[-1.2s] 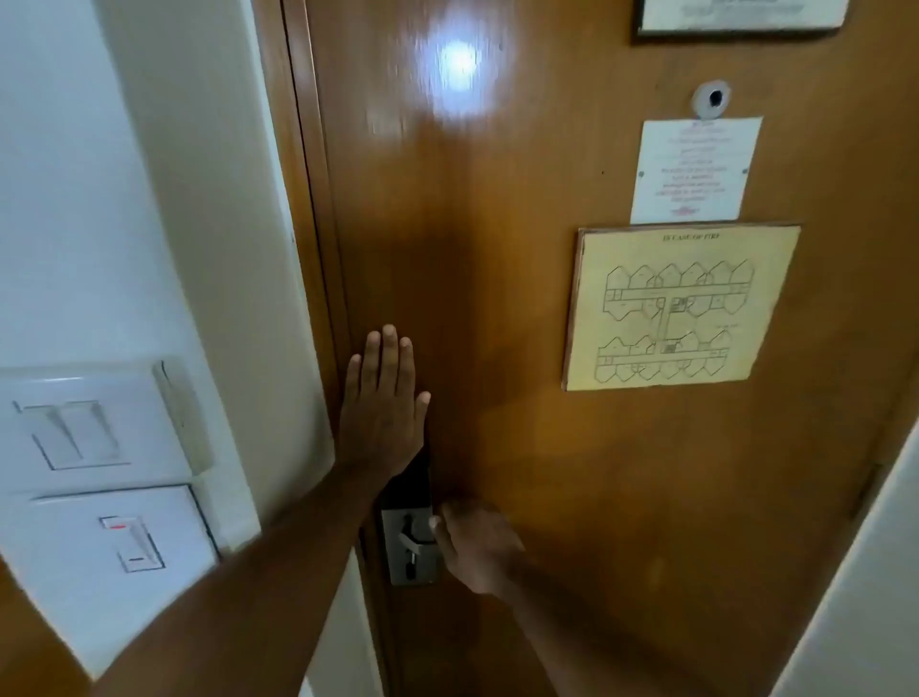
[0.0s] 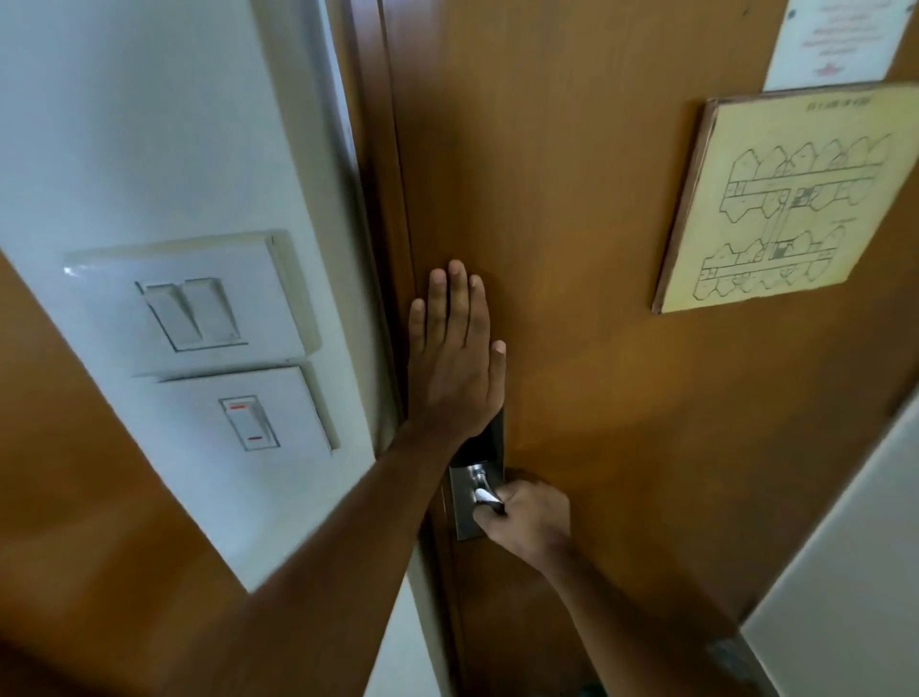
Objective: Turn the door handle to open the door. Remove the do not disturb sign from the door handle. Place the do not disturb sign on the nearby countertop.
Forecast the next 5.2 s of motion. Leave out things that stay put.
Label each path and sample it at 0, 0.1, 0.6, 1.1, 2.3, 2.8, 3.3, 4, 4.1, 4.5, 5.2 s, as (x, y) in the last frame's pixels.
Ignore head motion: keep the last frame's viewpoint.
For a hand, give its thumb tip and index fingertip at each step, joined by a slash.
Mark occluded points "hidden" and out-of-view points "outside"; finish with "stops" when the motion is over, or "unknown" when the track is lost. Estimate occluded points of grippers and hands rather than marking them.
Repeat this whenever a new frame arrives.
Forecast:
brown wooden door with lever handle: (617, 316) (635, 337) (722, 428) outside outside outside outside outside outside (811, 389) (660, 337)
white do not disturb sign: hidden hidden hidden hidden outside outside outside outside outside (532, 636) (338, 466)
left hand: (497, 337)/(468, 276) (508, 354)/(472, 291) (675, 544)/(591, 425) unknown
right hand: (479, 510)/(512, 525) (490, 535)/(528, 551) outside outside outside outside outside outside outside outside (493, 563)/(549, 589)

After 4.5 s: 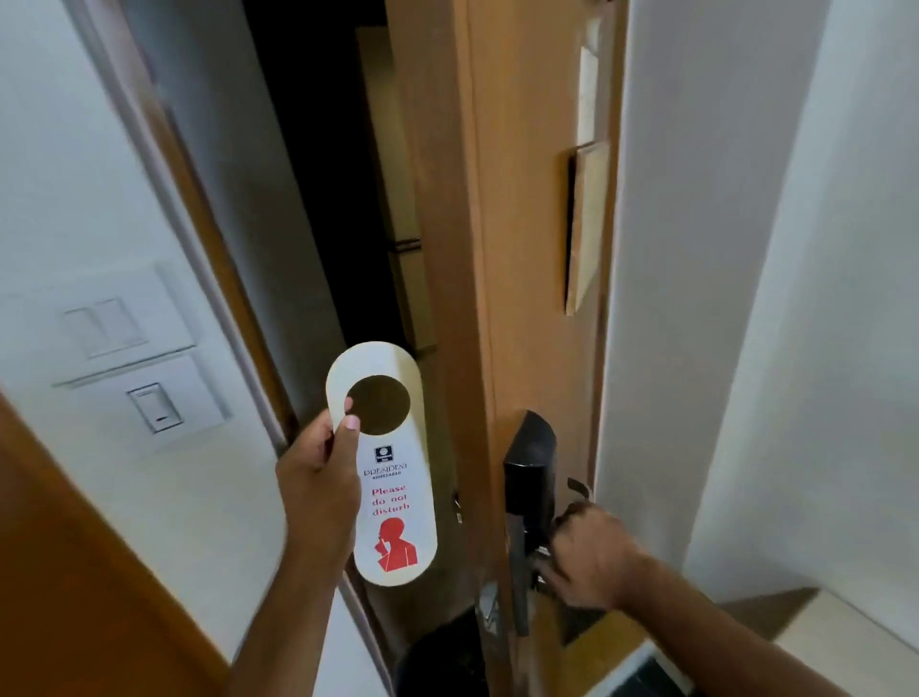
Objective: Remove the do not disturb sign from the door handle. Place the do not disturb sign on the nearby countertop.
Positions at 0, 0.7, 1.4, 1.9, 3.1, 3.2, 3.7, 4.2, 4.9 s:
brown wooden door with lever handle: (524, 316) (453, 314) (427, 308) (421, 310) (457, 312) stops
white do not disturb sign: (385, 466) (234, 430) (190, 383) (185, 379) (318, 321) (353, 319) (644, 374) (890, 608) outside
left hand: (354, 418)/(364, 421) (177, 389)/(184, 376) (134, 342)/(138, 325) (140, 340)/(157, 329) (277, 286)/(290, 288) (312, 288)/(315, 291) (582, 381)/(546, 341) (819, 586)/(788, 533) outside
right hand: (532, 553)/(569, 568) (368, 475)/(412, 483) (331, 434)/(366, 450) (327, 424)/(355, 437) (409, 333)/(382, 349) (436, 331)/(427, 332) (730, 382)/(732, 370) outside outside

